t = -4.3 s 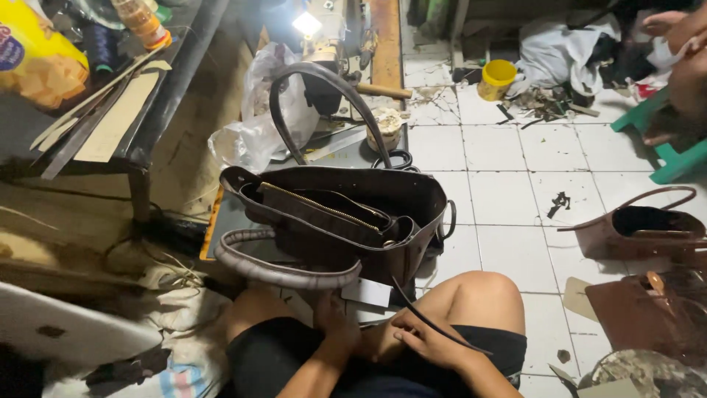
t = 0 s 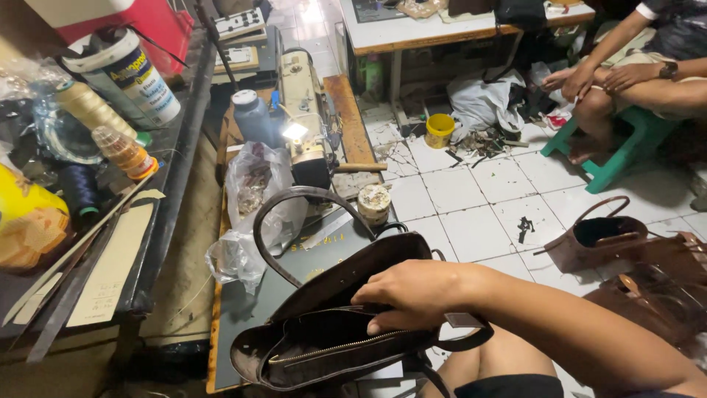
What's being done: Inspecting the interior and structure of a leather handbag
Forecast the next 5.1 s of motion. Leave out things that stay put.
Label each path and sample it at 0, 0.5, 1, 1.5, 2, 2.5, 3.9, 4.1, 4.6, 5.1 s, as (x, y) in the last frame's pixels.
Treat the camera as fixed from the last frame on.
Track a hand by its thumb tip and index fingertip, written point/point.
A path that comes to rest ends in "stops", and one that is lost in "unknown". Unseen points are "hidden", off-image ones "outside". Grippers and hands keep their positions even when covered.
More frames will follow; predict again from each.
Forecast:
dark brown leather handbag: (337, 321) (361, 321) (363, 314) (357, 316) (358, 314) (357, 316) (366, 305) stops
right hand: (372, 332)/(356, 305) (379, 303)/(375, 307) (382, 285)/(370, 284) (386, 281)/(371, 280) (388, 280)/(370, 278) (397, 283)/(369, 289) (451, 295)/(429, 271) (445, 306)/(420, 276) (425, 259)/(423, 253) (429, 256)/(420, 249)

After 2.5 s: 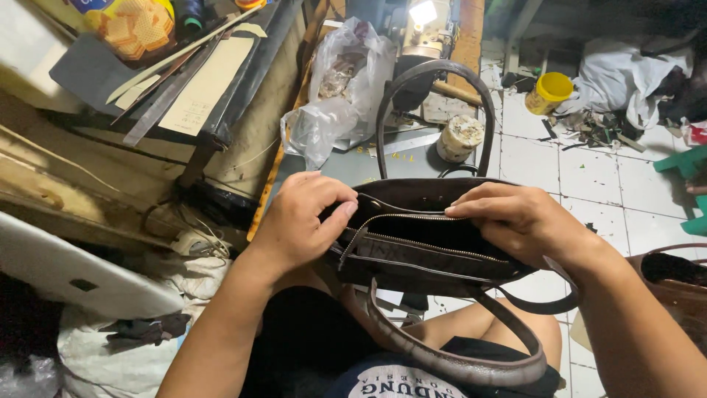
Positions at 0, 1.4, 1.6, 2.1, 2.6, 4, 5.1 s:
right hand: (481, 223)/(449, 216) (533, 259)/(520, 225) (523, 266)/(509, 227) (518, 212)/(516, 206) (521, 211)/(513, 201) (551, 236)/(527, 221) (523, 245)/(535, 249)

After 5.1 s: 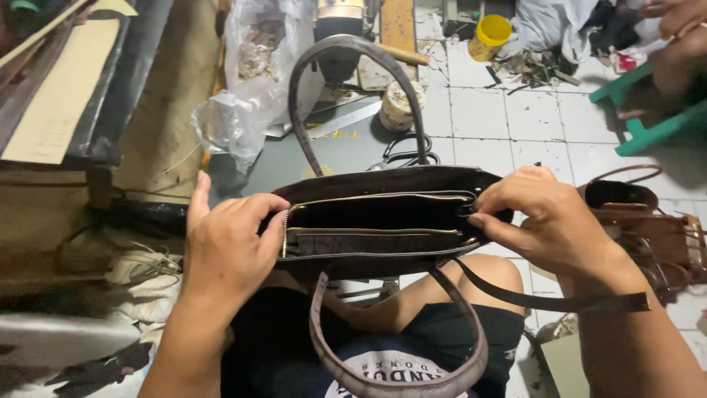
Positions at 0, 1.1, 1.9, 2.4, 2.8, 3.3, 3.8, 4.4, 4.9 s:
dark brown leather handbag: (381, 221) (380, 226) (379, 235) (386, 233) (380, 233) (388, 235) (389, 232) (385, 237) (378, 235)
left hand: (283, 213)/(281, 212) (272, 226)/(281, 200) (272, 233)/(273, 205) (285, 226)/(275, 223) (281, 230)/(269, 231) (288, 221)/(271, 228) (283, 212)/(272, 216) stops
right hand: (474, 221)/(486, 223) (469, 207)/(468, 200) (348, 205)/(351, 195) (371, 196)/(366, 190) (349, 211)/(347, 200) (366, 199)/(360, 192) (359, 194)/(353, 188) (348, 202)/(346, 198) (353, 197)/(347, 195)

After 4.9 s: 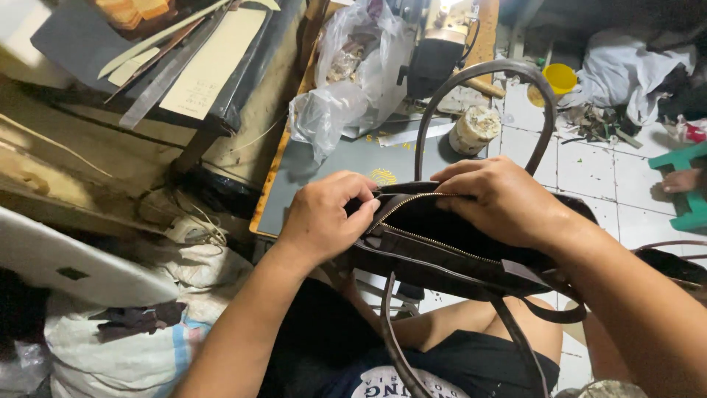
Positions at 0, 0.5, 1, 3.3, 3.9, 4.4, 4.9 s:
dark brown leather handbag: (458, 243) (462, 246) (463, 245) (456, 242) (446, 239) (443, 242) (458, 242)
right hand: (438, 205)/(433, 201) (438, 206)/(435, 201) (434, 205)/(433, 199) (438, 209)/(437, 200) (446, 206)/(447, 204) stops

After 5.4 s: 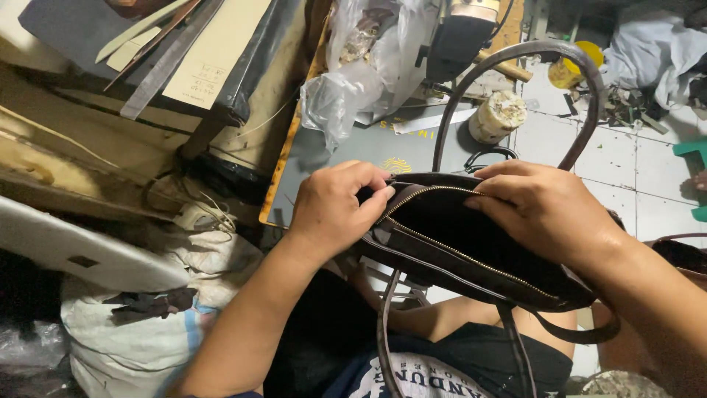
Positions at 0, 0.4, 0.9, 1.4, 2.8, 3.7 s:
right hand: (475, 203)/(471, 198) (480, 215)/(477, 216) (478, 208)/(474, 206) (474, 201)/(471, 197) (468, 196)/(471, 192) (471, 198)/(477, 195)

